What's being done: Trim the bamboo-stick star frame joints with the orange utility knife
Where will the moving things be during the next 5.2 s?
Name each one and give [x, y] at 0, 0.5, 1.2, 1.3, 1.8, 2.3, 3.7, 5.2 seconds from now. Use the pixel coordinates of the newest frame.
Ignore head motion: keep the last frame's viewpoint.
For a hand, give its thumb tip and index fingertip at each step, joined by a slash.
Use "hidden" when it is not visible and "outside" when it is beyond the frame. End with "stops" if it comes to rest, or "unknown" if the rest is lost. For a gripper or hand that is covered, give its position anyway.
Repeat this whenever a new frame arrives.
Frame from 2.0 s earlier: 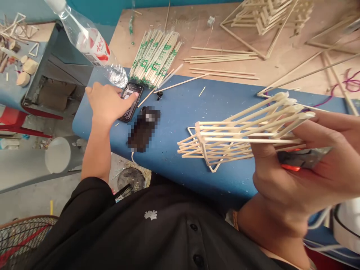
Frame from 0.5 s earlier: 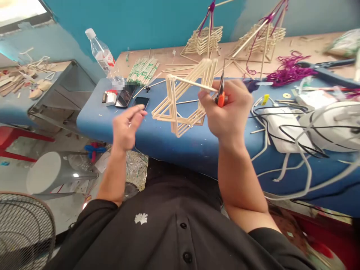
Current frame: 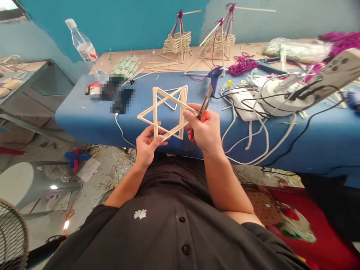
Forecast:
bamboo-stick star frame: [168, 113] [167, 125] [168, 137] [171, 142] [173, 139] [164, 145] [161, 147] [158, 152]
orange utility knife: [201, 114] [208, 130] [232, 122] [221, 126] [218, 135] [208, 142] [202, 137] [199, 147]
left hand: [162, 134]/[162, 126] [160, 142]/[161, 135] [158, 151]/[157, 143] [159, 153]/[161, 145] [166, 158]/[163, 138] [162, 152]/[161, 159] [159, 154]/[156, 153] [157, 161]/[156, 149]
right hand: [179, 111]/[184, 109] [189, 124]/[185, 121] [203, 123]/[204, 113] [191, 130]/[194, 118] [191, 132]/[192, 130] [196, 146]/[199, 144] [184, 138]/[208, 143] [186, 147]/[204, 153]

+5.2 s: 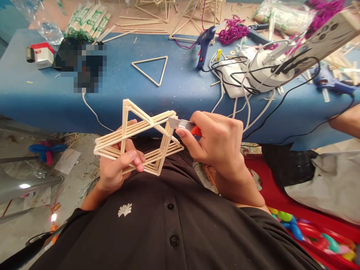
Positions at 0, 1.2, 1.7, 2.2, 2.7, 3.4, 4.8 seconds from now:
bamboo-stick star frame: [141, 139] [152, 135] [155, 137] [152, 133] [165, 150] [162, 148] [165, 151]
orange utility knife: [189, 127] [230, 128] [230, 114] [262, 139] [194, 137] [191, 140] [192, 134]
left hand: [140, 150]/[138, 134] [154, 148]/[151, 125] [158, 146]/[155, 125] [153, 141]/[153, 127] [159, 141]/[164, 126] [163, 152]/[162, 119] [168, 158]/[170, 121]
right hand: [174, 129]/[194, 134] [187, 125]/[190, 127] [192, 121]/[193, 126] [344, 121]/[262, 130] [170, 149]/[172, 125] [194, 127]/[199, 145] [196, 116]/[197, 135]

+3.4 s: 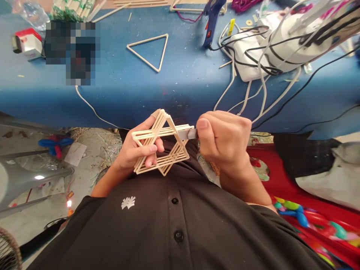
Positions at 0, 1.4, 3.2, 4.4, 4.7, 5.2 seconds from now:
bamboo-stick star frame: [162, 143] [165, 146] [157, 137] [153, 133] [159, 136] [161, 137]
orange utility knife: [194, 133] [195, 126] [211, 112] [208, 112] [207, 112] [239, 97]
left hand: [162, 147]/[161, 110] [167, 154]/[170, 112] [164, 145]/[155, 103] [162, 140]/[147, 102] [172, 143]/[159, 106] [171, 146]/[163, 107]
right hand: [197, 118]/[203, 138] [200, 106]/[201, 127] [211, 96]/[210, 125] unknown

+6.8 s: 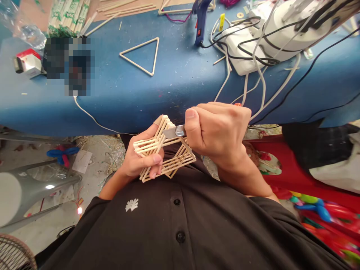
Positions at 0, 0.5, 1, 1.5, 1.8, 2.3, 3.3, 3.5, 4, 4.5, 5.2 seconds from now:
bamboo-stick star frame: [164, 149] [165, 149] [164, 149] [163, 148] [165, 147] [167, 148] [165, 150] [170, 152] [164, 150] [153, 117] [151, 85]
orange utility knife: [183, 130] [186, 129] [188, 128] [197, 121] [203, 117] [200, 99] outside [336, 140] [213, 118] [215, 80] [162, 56]
left hand: [165, 157]/[162, 114] [165, 157]/[167, 116] [167, 157]/[167, 114] [161, 154]/[159, 112] [167, 147]/[164, 113] [170, 147]/[167, 113] [162, 152]/[166, 113] [166, 155]/[174, 116] [156, 155]/[163, 117] [145, 112]/[149, 76] [145, 75]/[149, 64]
right hand: [185, 110]/[193, 130] [192, 105]/[197, 127] [195, 104]/[198, 126] unknown

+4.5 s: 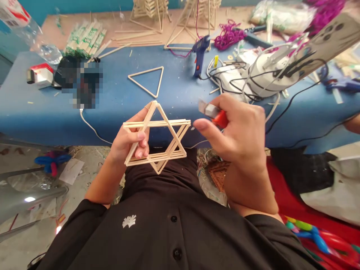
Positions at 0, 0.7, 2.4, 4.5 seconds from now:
bamboo-stick star frame: [157, 138] [156, 107] [157, 113] [154, 117]
orange utility knife: [214, 113] [167, 85] [172, 83] [174, 89]
left hand: [151, 135]/[155, 100] [152, 100]/[155, 88] [154, 105]/[157, 101] [153, 112]/[155, 100]
right hand: [191, 116]/[209, 123] [166, 67]/[183, 83] [173, 65]/[190, 81] [171, 74]/[183, 94]

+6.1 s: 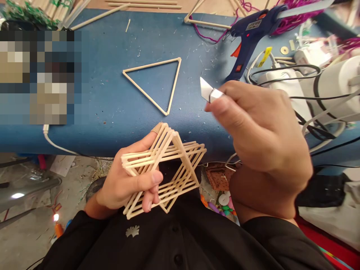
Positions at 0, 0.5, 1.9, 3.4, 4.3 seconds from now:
bamboo-stick star frame: [163, 170] [171, 169] [175, 171] [172, 171] [169, 174]
orange utility knife: [214, 94] [237, 122] [200, 145] [201, 153] [222, 121]
left hand: [169, 174]/[161, 128] [183, 174]/[169, 127] [173, 171]/[182, 133] [172, 186]/[173, 134] [167, 189]/[170, 137]
right hand: [203, 98]/[216, 120] [178, 133]/[192, 142] [210, 123]/[231, 151] [208, 126]/[233, 158] [225, 97]/[232, 132]

